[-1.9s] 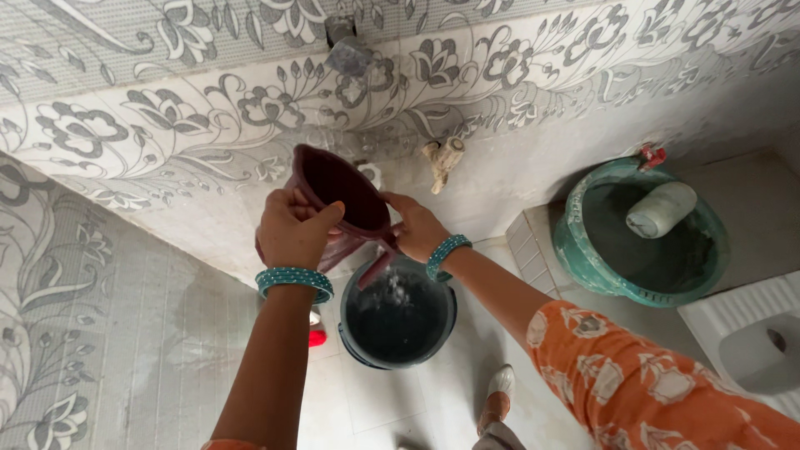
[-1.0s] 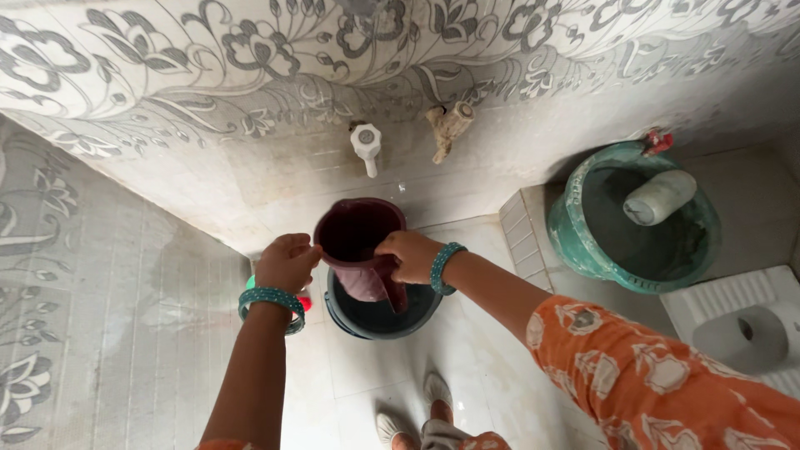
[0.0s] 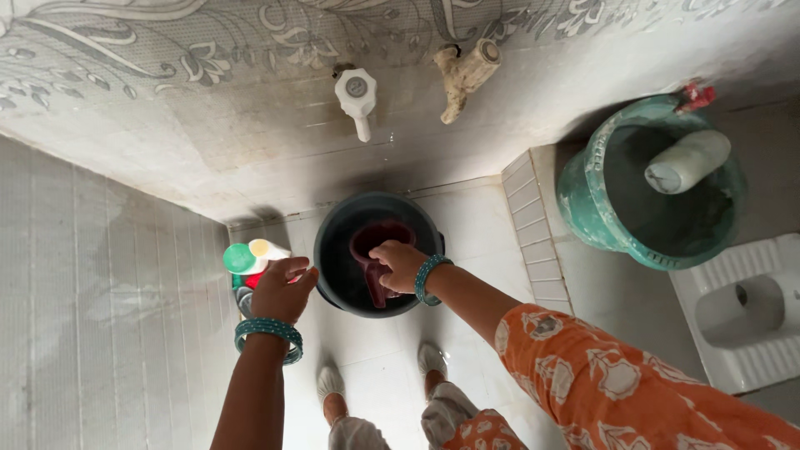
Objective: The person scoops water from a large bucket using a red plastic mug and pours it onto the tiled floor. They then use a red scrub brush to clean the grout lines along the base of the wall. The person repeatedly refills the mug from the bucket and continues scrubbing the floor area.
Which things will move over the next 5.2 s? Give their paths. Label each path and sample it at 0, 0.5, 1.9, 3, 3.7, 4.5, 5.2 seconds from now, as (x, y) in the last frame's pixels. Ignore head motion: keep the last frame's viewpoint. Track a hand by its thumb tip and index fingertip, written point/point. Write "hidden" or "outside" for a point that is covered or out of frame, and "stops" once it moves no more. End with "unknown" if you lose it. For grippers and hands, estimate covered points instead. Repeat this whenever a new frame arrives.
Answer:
maroon plastic mug: (381, 246) (460, 265) stops
grey-blue plastic bucket: (378, 255) (378, 255) (383, 255) (437, 263) (464, 268) stops
red scrub brush: (255, 280) (255, 280) (255, 280) (255, 280) (255, 280) (255, 280) (291, 290)
left hand: (314, 272)/(303, 262) (299, 264)/(294, 255) (334, 256)/(310, 229) (392, 266)/(373, 237) (375, 255)/(369, 246) (303, 273)/(296, 258) (303, 266)/(298, 257)
right hand: (385, 280)/(373, 254) (364, 284)/(353, 272) (428, 233)/(419, 200) (493, 264)/(484, 230) (386, 248)/(383, 240) (356, 271)/(354, 270) (332, 272)/(327, 256)

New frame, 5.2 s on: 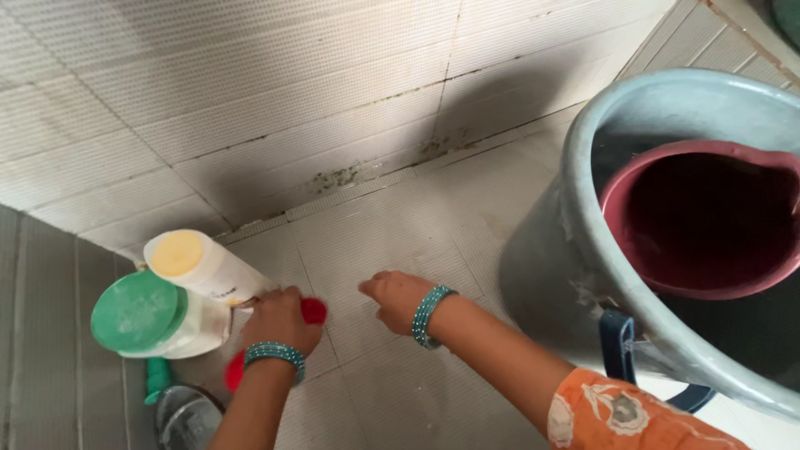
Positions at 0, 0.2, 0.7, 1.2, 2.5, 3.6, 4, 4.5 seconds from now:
red scrub brush: (275, 341) (328, 293) (365, 186) (269, 203) (288, 200) (406, 157) (325, 194) (352, 223)
left hand: (310, 319)/(297, 302) (344, 265)/(314, 254) (288, 224)/(262, 217) (241, 220)/(218, 230) (248, 229)/(233, 235) (252, 224)/(237, 230) (260, 217)/(247, 224) (308, 226)/(284, 218)
right hand: (379, 313)/(359, 283) (341, 317)/(353, 251) (362, 193)/(406, 162) (267, 215)/(316, 194) (279, 218)/(329, 185) (404, 167)/(443, 141) (321, 209)/(363, 178) (362, 231)/(366, 191)

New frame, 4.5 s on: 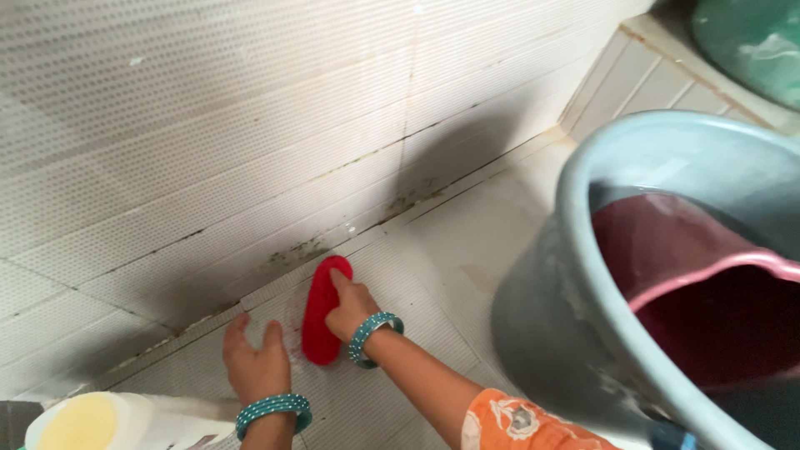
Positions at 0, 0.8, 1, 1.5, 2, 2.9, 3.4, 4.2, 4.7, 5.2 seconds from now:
red scrub brush: (325, 310) (360, 286) (361, 265) (409, 216) (418, 207) (393, 235) (444, 204) (423, 211) (392, 235) (386, 235)
left hand: (273, 323)/(243, 316) (345, 274)/(349, 262) (336, 263)/(326, 260) (338, 279)/(334, 259) (352, 338)/(324, 264) (348, 339)/(322, 269) (351, 334)/(324, 267) (352, 341)/(318, 266) (351, 338)/(317, 267) (353, 337)/(323, 262)
right hand: (338, 314)/(337, 266) (354, 292)/(384, 249) (339, 269)/(378, 234) (398, 215)/(431, 194) (408, 211)/(441, 192) (385, 233)/(415, 223) (444, 202)/(456, 195) (412, 234)/(426, 230) (388, 229)/(413, 210) (385, 229)/(408, 209)

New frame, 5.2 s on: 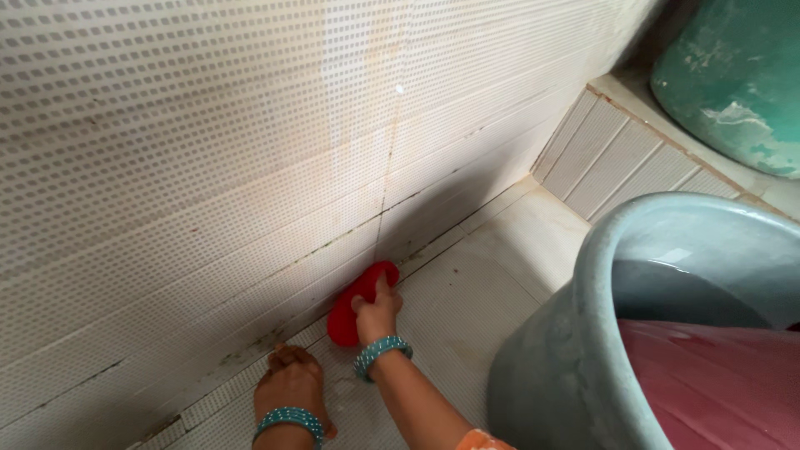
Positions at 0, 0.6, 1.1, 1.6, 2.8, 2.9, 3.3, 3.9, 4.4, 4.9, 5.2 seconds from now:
maroon plastic mug: (715, 385) (715, 385) (715, 385) (715, 385) (715, 385) (715, 385) (715, 385) (715, 385) (715, 385) (685, 392) (676, 419)
red scrub brush: (361, 302) (384, 253) (359, 289) (309, 344) (279, 346) (278, 351) (276, 367) (252, 393) (305, 426) outside outside
left hand: (327, 441)/(288, 346) (331, 443)/(293, 350) (329, 440)/(290, 352) (215, 419)/(206, 416) (187, 412)/(181, 402) (195, 410)/(187, 399) (228, 405)/(210, 364) (242, 405)/(216, 388) (298, 378)/(259, 354) (360, 360)/(318, 330) (390, 353)/(341, 318)
right hand: (360, 296)/(384, 270) (370, 258)/(411, 230) (348, 287)/(389, 264) (296, 341)/(315, 320) (297, 384)/(275, 341) (300, 387)/(271, 358) (279, 395)/(247, 384) outside/(249, 411) (351, 418)/(343, 381) (710, 375)/(743, 319) (699, 420)/(674, 375)

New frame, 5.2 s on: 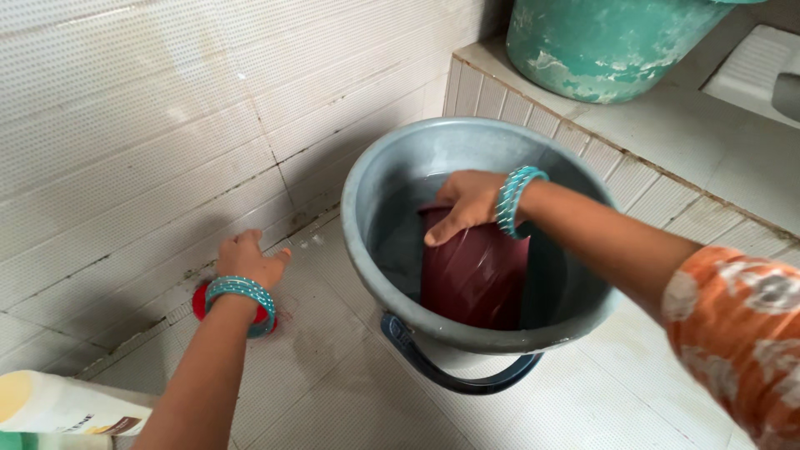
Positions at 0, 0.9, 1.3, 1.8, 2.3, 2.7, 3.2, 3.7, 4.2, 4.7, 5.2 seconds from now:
maroon plastic mug: (472, 269) (480, 288) (483, 280) (448, 151) (227, 151) (245, 278) (270, 291) (283, 294) (278, 294) (269, 309) (205, 252)
red scrub brush: (231, 306) (231, 306) (231, 306) (231, 306) (231, 306) (231, 306) (228, 295) (258, 278) (119, 357) stops
left hand: (288, 253)/(256, 235) (269, 239)/(251, 220) (269, 224)/(251, 211) (263, 184)/(252, 178) (175, 202)/(181, 206) (206, 299)/(205, 293) (257, 306)/(203, 292) (269, 277)/(255, 260) (259, 267)/(262, 252) (151, 285)/(144, 264) (120, 227)/(169, 214)
right hand: (433, 244)/(448, 232) (435, 302)/(436, 284) (460, 280)/(464, 260) (449, 163)/(437, 128) (237, 177)/(230, 142) (257, 303)/(253, 283) (282, 303)/(274, 296) (266, 293)/(274, 277) (252, 287)/(269, 270) (248, 311)/(262, 296) (121, 225)/(154, 206)

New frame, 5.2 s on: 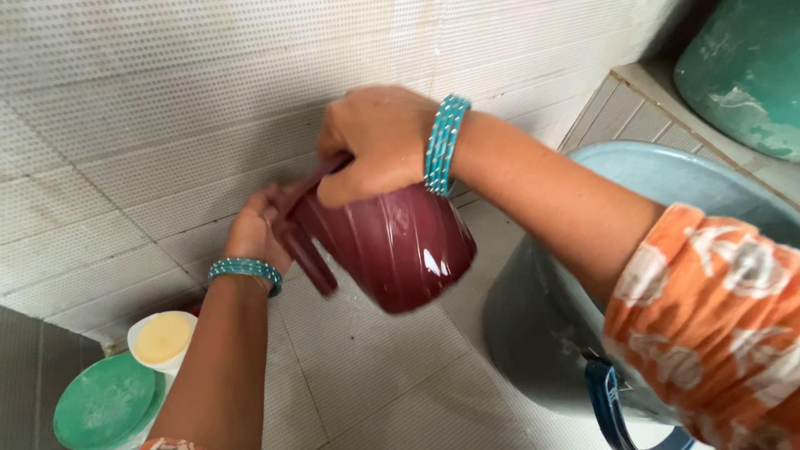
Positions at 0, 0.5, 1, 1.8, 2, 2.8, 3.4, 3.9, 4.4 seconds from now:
maroon plastic mug: (388, 238) (391, 280) (436, 156) (680, 222) (645, 233) (657, 301) stops
grey-blue plastic bucket: (631, 288) (631, 288) (631, 288) (631, 288) (631, 288) (576, 271) (567, 272) (556, 260) (556, 257)
left hand: (273, 185)/(310, 180) (284, 191)/(320, 196) (287, 143)/(348, 159) (609, 125)/(565, 111) (660, 154)/(602, 118) (543, 273)/(587, 216) (513, 265)/(554, 232) (508, 286)/(509, 283) (521, 298)/(503, 300)
right hand: (330, 192)/(351, 177) (368, 236)/(373, 228) (394, 88)/(420, 80) (751, 182)/(746, 169) (719, 230)/(720, 208) (772, 312)/outside (772, 297)/outside (761, 261)/(779, 226) (746, 253)/(754, 220)

